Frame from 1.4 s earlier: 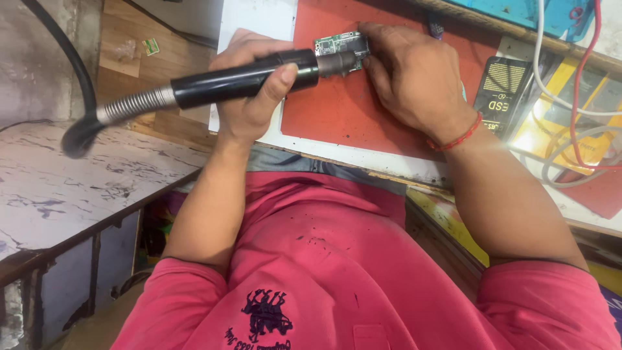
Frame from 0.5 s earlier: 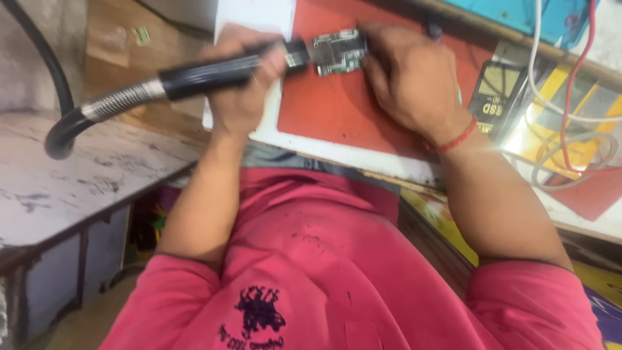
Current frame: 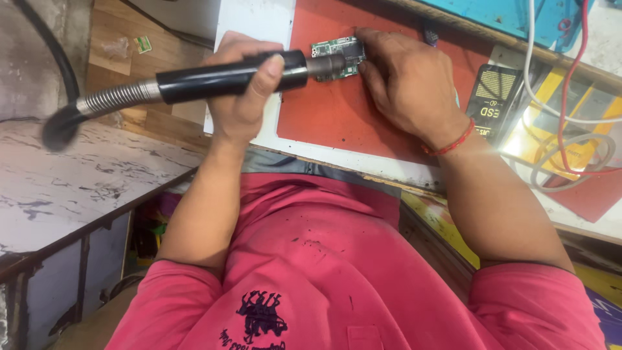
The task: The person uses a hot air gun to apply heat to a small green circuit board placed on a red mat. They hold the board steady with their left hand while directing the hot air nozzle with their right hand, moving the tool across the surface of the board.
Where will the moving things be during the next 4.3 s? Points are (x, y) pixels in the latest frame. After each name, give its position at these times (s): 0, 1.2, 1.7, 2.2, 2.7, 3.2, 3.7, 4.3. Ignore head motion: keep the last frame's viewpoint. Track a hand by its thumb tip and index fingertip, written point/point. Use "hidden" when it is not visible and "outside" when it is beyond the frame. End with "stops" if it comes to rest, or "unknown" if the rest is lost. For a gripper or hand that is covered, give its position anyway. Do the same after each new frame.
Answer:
black hot air gun with hose: (214, 83) (226, 81) (221, 76) (222, 74) (226, 79) (232, 88) (231, 87) (219, 75)
left hand: (281, 63)/(280, 51) (286, 62)/(278, 48) (278, 54)/(273, 44) (277, 51)/(270, 39) (293, 64)/(285, 49) (301, 78)/(296, 60) (298, 74)/(289, 56) (274, 51)/(264, 38)

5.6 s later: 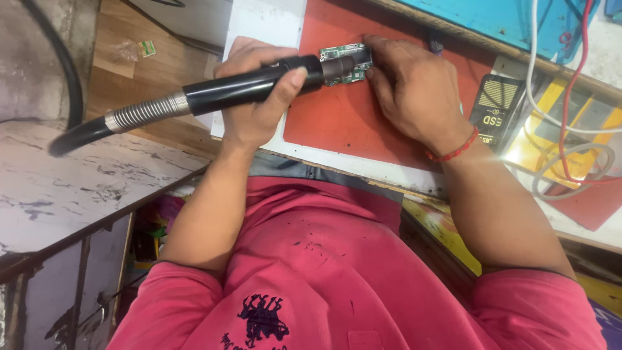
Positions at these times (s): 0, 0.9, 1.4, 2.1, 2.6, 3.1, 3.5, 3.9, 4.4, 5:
black hot air gun with hose: (237, 88) (236, 84) (233, 79) (229, 78) (225, 80) (234, 84) (229, 86) (228, 77) (217, 78) (225, 109)
left hand: (305, 75)/(296, 59) (297, 66)/(287, 49) (294, 58)/(284, 45) (287, 57)/(280, 44) (286, 61)/(281, 50) (302, 73)/(295, 59) (292, 67)/(285, 54) (292, 58)/(281, 42) (267, 52)/(263, 42) (277, 92)/(268, 67)

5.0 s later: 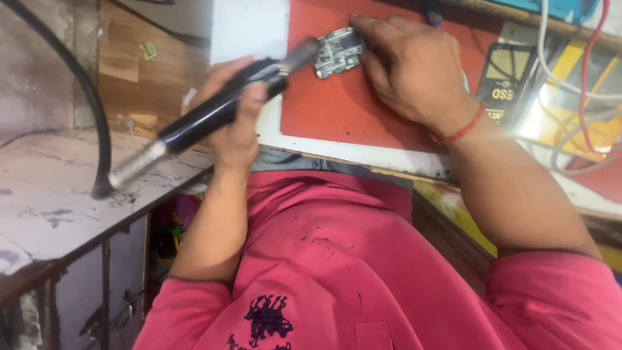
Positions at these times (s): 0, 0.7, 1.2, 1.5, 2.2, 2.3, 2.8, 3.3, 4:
black hot air gun with hose: (211, 115) (216, 104) (223, 103) (233, 107) (235, 113) (219, 102) (225, 101) stops
left hand: (260, 93)/(252, 67) (270, 77)/(258, 58) (280, 82)/(269, 61) (294, 96)/(282, 68) (300, 101)/(285, 72) (274, 72)/(256, 49) (286, 78)/(268, 53) (288, 84)/(270, 57) (283, 84)/(263, 62)

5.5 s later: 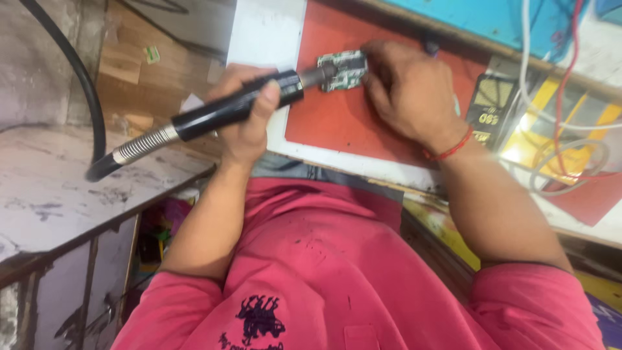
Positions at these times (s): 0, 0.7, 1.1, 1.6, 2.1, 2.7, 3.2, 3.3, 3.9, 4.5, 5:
black hot air gun with hose: (224, 111) (243, 112) (233, 107) (245, 112) (245, 114) (242, 115) (244, 115) (241, 115) (237, 105) (248, 114) (239, 107)
left hand: (276, 90)/(274, 81) (302, 99)/(292, 81) (284, 86)/(278, 73) (302, 100)/(292, 83) (303, 101)/(297, 88) (301, 101)/(295, 88) (300, 100)/(290, 84) (302, 107)/(296, 92) (289, 83)/(278, 67) (308, 108)/(293, 81) (296, 92)/(287, 71)

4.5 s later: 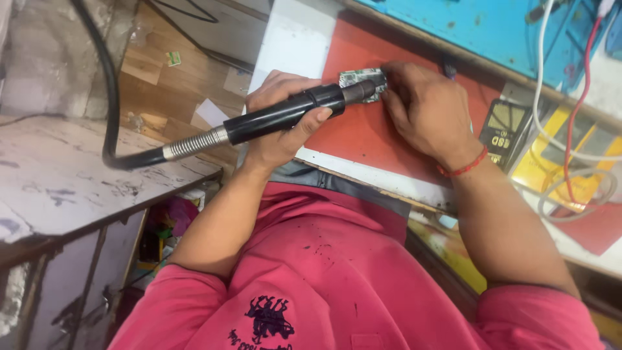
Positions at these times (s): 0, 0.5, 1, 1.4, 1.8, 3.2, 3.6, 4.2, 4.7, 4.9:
black hot air gun with hose: (272, 118) (264, 110) (268, 135) (253, 112) (250, 105) (248, 106) (250, 111) (244, 101) stops
left hand: (330, 116)/(317, 90) (320, 100)/(312, 80) (317, 110)/(310, 96) (304, 102)/(301, 85) (297, 93)/(292, 78) (301, 94)/(291, 79) (306, 98)/(294, 81) (300, 90)/(290, 73) (301, 90)/(292, 74) (299, 92)/(287, 73)
right hand: (388, 93)/(386, 69) (390, 89)/(388, 65) (392, 117)/(386, 90) (386, 104)/(385, 77) (381, 97)/(379, 71) (374, 90)/(374, 65) (373, 88)/(371, 62) stops

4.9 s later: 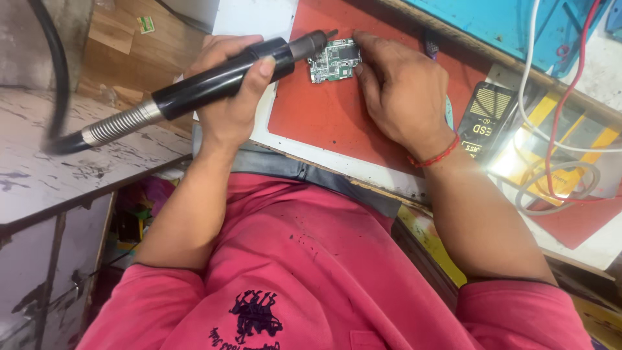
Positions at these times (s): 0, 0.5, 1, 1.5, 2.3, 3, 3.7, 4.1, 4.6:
black hot air gun with hose: (209, 86) (213, 89) (216, 92) (219, 93) (221, 103) (219, 103) (219, 100) (216, 94) (217, 103)
left hand: (276, 72)/(262, 49) (281, 71)/(269, 49) (280, 77)/(267, 55) (283, 76)/(271, 53) (284, 85)/(270, 62) (283, 83)/(271, 62) stops
right hand: (362, 67)/(359, 35) (363, 67)/(359, 37) (361, 67)/(358, 35) (362, 67)/(359, 36) (361, 67)/(359, 35) (362, 67)/(360, 37) (361, 69)/(357, 40) (363, 76)/(359, 46) (375, 80)/(373, 49)

